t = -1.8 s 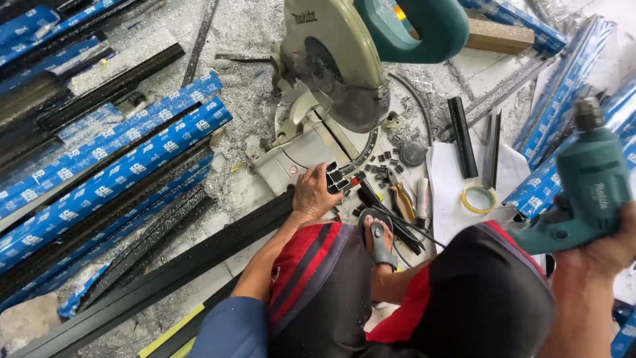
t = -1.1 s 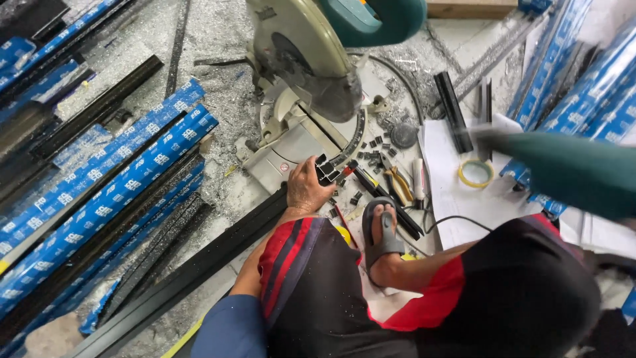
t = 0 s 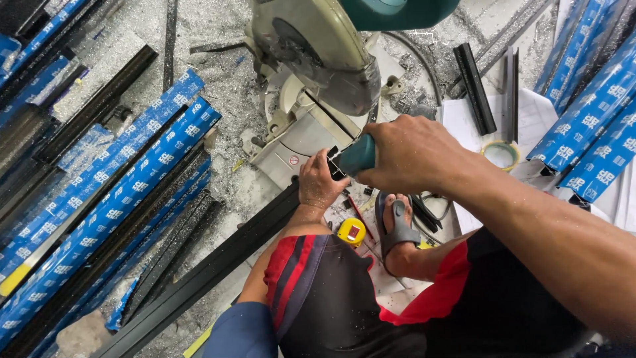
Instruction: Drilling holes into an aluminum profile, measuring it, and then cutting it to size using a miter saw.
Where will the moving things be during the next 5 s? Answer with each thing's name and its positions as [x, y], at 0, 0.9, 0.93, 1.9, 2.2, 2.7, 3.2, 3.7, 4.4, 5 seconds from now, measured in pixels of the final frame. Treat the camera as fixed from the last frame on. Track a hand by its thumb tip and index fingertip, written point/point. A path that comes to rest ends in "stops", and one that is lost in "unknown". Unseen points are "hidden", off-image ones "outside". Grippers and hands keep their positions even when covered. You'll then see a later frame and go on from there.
teal electric drill: [360, 155] [348, 161] [347, 161] [345, 163] [347, 163] [347, 164] [347, 165] [350, 163] [353, 157] [349, 145]
long black aluminum profile: [209, 268] [210, 270] [210, 270] [211, 268] [212, 268] [214, 268] [217, 266] [221, 264] [216, 266] [214, 267]
right hand: [358, 183]/[369, 143] [347, 188]/[358, 152] [346, 188]/[358, 152] [340, 185]/[357, 153] [344, 185]/[359, 155] [349, 184]/[363, 158] [353, 184]/[364, 160] [355, 181]/[366, 156] [361, 179]/[371, 155] [353, 167]/[366, 141]

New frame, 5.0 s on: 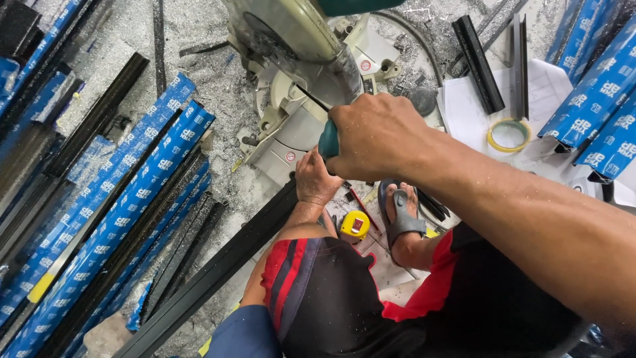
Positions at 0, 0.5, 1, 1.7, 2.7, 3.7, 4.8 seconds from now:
right hand: [334, 163]/[348, 134] [330, 163]/[343, 135] [328, 165]/[342, 138] [322, 159]/[337, 136] [322, 166]/[339, 139] [328, 163]/[341, 141] [330, 171]/[339, 145]

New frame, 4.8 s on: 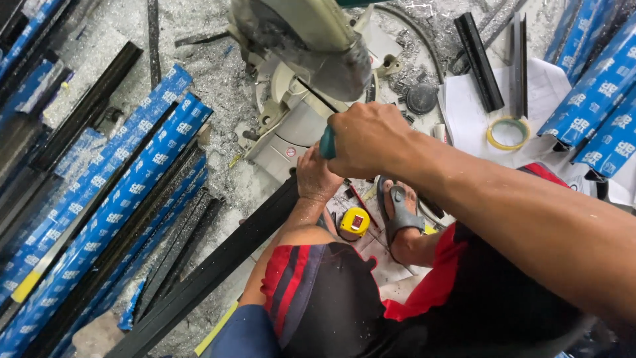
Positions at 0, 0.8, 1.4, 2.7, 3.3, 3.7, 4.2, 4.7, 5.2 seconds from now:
teal electric drill: [328, 142] [396, 135] [392, 143] [363, 154] [361, 156] [370, 144] [343, 163] [350, 165] [355, 147]
long black aluminum profile: [211, 267] [202, 245] [195, 249] [207, 260] [207, 259] [207, 261] [201, 265] [202, 263] [205, 262]
short black profile offcut: hidden [326, 146] [358, 204] hidden hidden hidden hidden hidden hidden
left hand: [347, 162]/[326, 144] [344, 159]/[318, 133] [366, 222]/[357, 181] [301, 213]/[275, 191] stops
right hand: [335, 165]/[344, 139] [399, 160]/[402, 121] [396, 168]/[398, 130] [365, 179]/[366, 136] [362, 179]/[363, 138] [363, 158]/[375, 131] [355, 178]/[348, 153] [355, 190]/[352, 152] [357, 169]/[357, 123]

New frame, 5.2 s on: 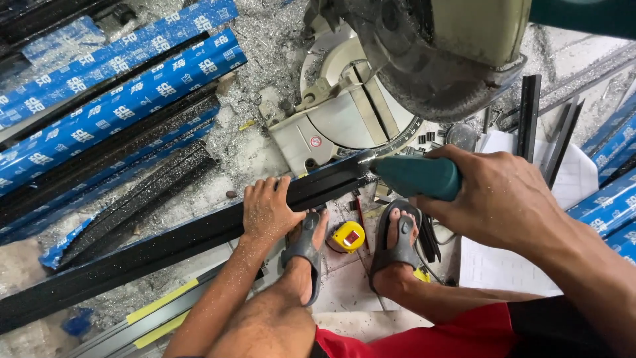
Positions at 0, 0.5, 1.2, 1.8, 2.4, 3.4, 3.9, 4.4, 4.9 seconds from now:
teal electric drill: [419, 177] [433, 165] [418, 163] [559, 210] [496, 174] stops
long black aluminum profile: [191, 239] [191, 239] [220, 235] [264, 218] [217, 254] [204, 298] [188, 255] [220, 218] [224, 205]
left hand: [306, 213]/[286, 177] [307, 213]/[286, 178] [301, 212]/[289, 180] [308, 211]/[287, 175] [312, 227]/[290, 190] [327, 238]/[309, 209] [242, 247]/[213, 215] [221, 224]/[218, 212] [224, 223]/[213, 191]
right hand: [417, 204]/[432, 152] [429, 174]/[448, 144] [420, 187]/[435, 161] [596, 206]/[576, 197] [523, 176]/[502, 173] [402, 211]/[404, 177] [411, 135]/[417, 138] [399, 98]/[405, 99] [380, 190]/[377, 181]

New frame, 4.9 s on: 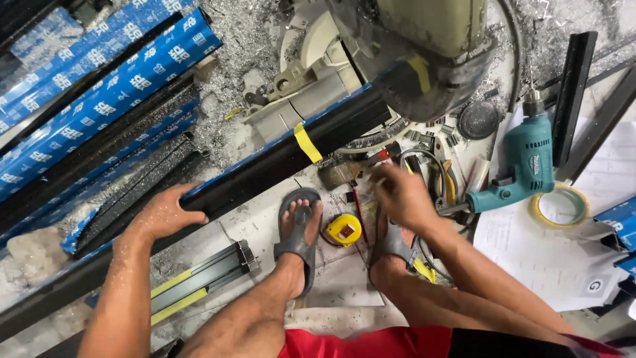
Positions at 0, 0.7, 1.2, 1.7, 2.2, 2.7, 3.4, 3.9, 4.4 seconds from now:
yellow tape measure: [344, 230] [344, 230] [338, 231] [341, 204] [311, 235] [267, 217] stops
red pencil: [359, 214] [356, 199] [354, 195] [352, 189] [354, 181] hidden hidden hidden hidden
left hand: [206, 221]/[198, 187] [303, 238]/[298, 223] [316, 236]/[311, 220] [345, 199]/[342, 189] [332, 219]/[335, 191] [271, 185]/[250, 164] [260, 184]/[254, 164] [268, 188]/[262, 161] [264, 184]/[259, 161]
right hand: [369, 188]/[367, 177] [356, 213]/[355, 194] [356, 243]/[333, 224] [329, 235]/[349, 191] [335, 223]/[333, 202] [394, 100]/[400, 103] [403, 113]/[405, 121] [395, 103]/[395, 105] [402, 108]/[398, 116]

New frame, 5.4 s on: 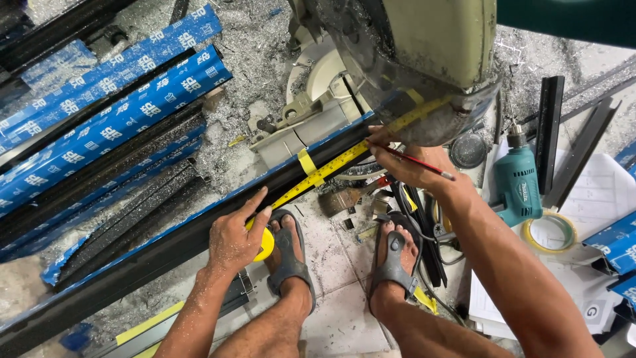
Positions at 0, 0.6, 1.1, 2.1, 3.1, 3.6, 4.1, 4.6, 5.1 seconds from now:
yellow tape measure: [261, 244] [261, 244] [261, 244] [260, 244] [262, 244] [262, 244] [263, 244] [307, 261] [338, 259]
red pencil: [415, 161] [413, 158] [412, 158] [411, 156] [411, 165] [411, 165] [414, 168] [378, 278] [362, 263]
left hand: [268, 209]/[267, 188] [268, 209]/[267, 188] [267, 208]/[267, 187] [266, 208]/[266, 187] [269, 206]/[267, 187] [268, 205]/[267, 186] [271, 209]/[269, 188] [318, 231]/[314, 212] [338, 242]/[338, 227]
right hand: [374, 151]/[374, 142] [374, 153]/[368, 147] [377, 152]/[369, 148] [376, 151]/[370, 148] [389, 138]/[391, 128] [390, 136]/[393, 124] [394, 141]/[397, 137] [364, 257]/[356, 249] [384, 250]/[374, 246]

